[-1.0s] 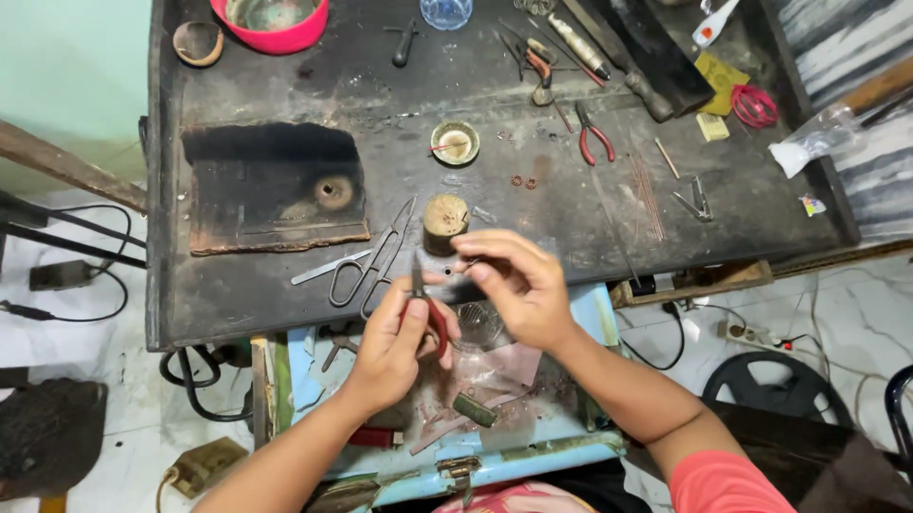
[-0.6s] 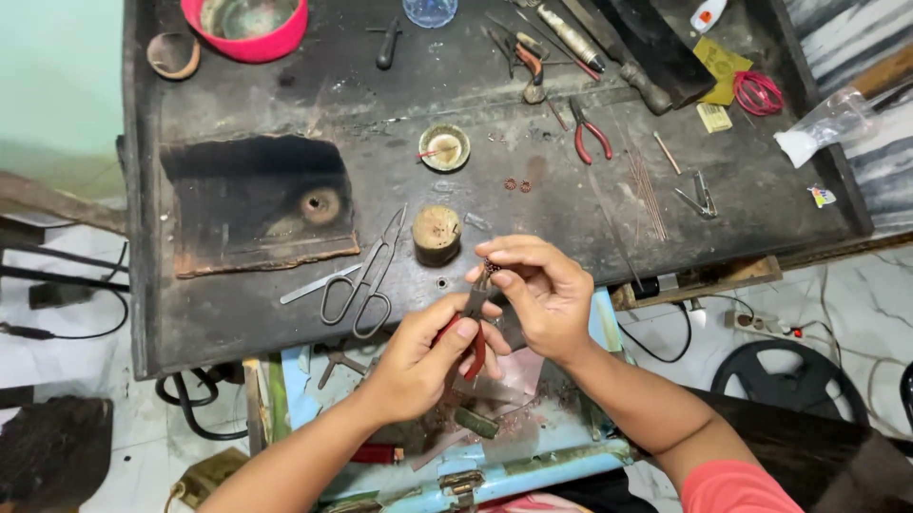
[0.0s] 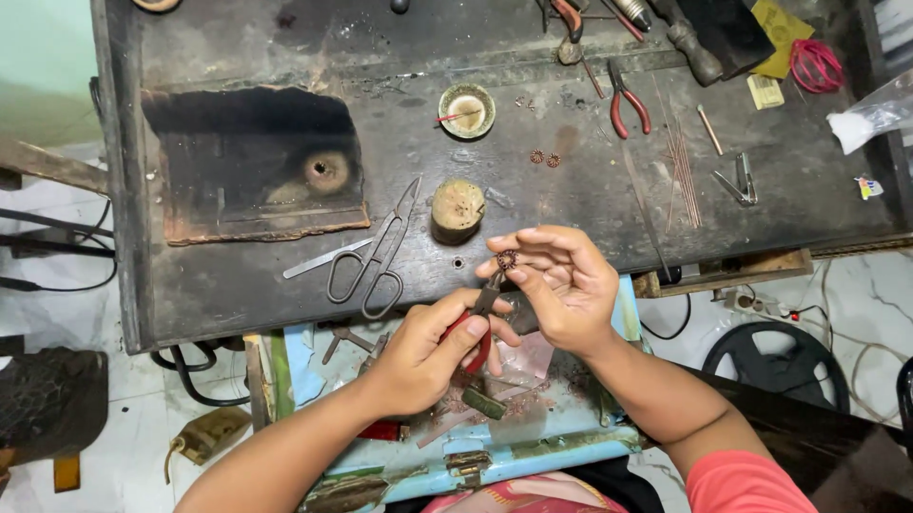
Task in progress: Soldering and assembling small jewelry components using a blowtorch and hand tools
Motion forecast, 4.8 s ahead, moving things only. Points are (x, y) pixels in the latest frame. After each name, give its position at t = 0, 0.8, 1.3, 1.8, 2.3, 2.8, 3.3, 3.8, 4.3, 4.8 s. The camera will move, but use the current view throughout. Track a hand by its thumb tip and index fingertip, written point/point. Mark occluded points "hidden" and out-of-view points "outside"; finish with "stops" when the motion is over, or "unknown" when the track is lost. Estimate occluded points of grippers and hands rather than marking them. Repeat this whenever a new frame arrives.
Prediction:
red-handled flat pliers: (479, 316) (474, 322) (483, 327) (481, 335) (478, 335) (477, 327) (481, 329) (481, 327) (477, 336) (481, 337)
small coiled copper wire ornament: (506, 261) (510, 273) (514, 270) (514, 277) (513, 280) (513, 282) (510, 284) (509, 285) (518, 281) (517, 288)
left hand: (482, 319)/(510, 314) (479, 326)/(503, 338) (485, 334)/(506, 349) (485, 336)/(510, 346) (486, 337)/(512, 353) (476, 332)/(499, 352) (480, 334)/(497, 356) (482, 337)/(496, 361) (486, 342)/(499, 350) (484, 343)/(503, 355)
right hand: (515, 271)/(526, 238) (505, 280)/(505, 258) (518, 274)/(506, 255) (514, 287)/(505, 264) (514, 285)/(504, 265) (514, 287)/(508, 267) (515, 286)/(501, 271) (515, 286)/(499, 271) (525, 284)/(506, 267) (523, 288)/(504, 271)

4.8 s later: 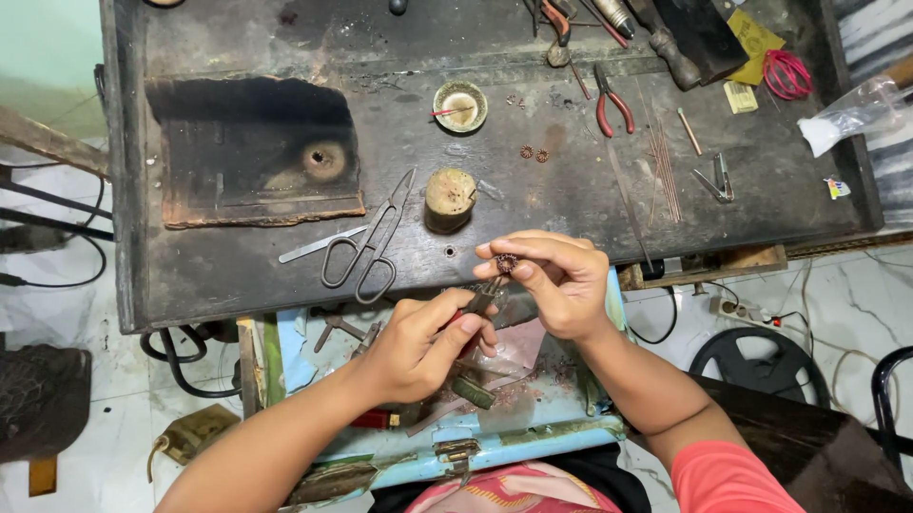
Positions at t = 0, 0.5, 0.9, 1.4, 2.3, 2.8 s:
right hand: (511, 263)/(493, 248) (509, 269)/(490, 256) (508, 285)/(497, 252) (505, 279)/(497, 261) stops

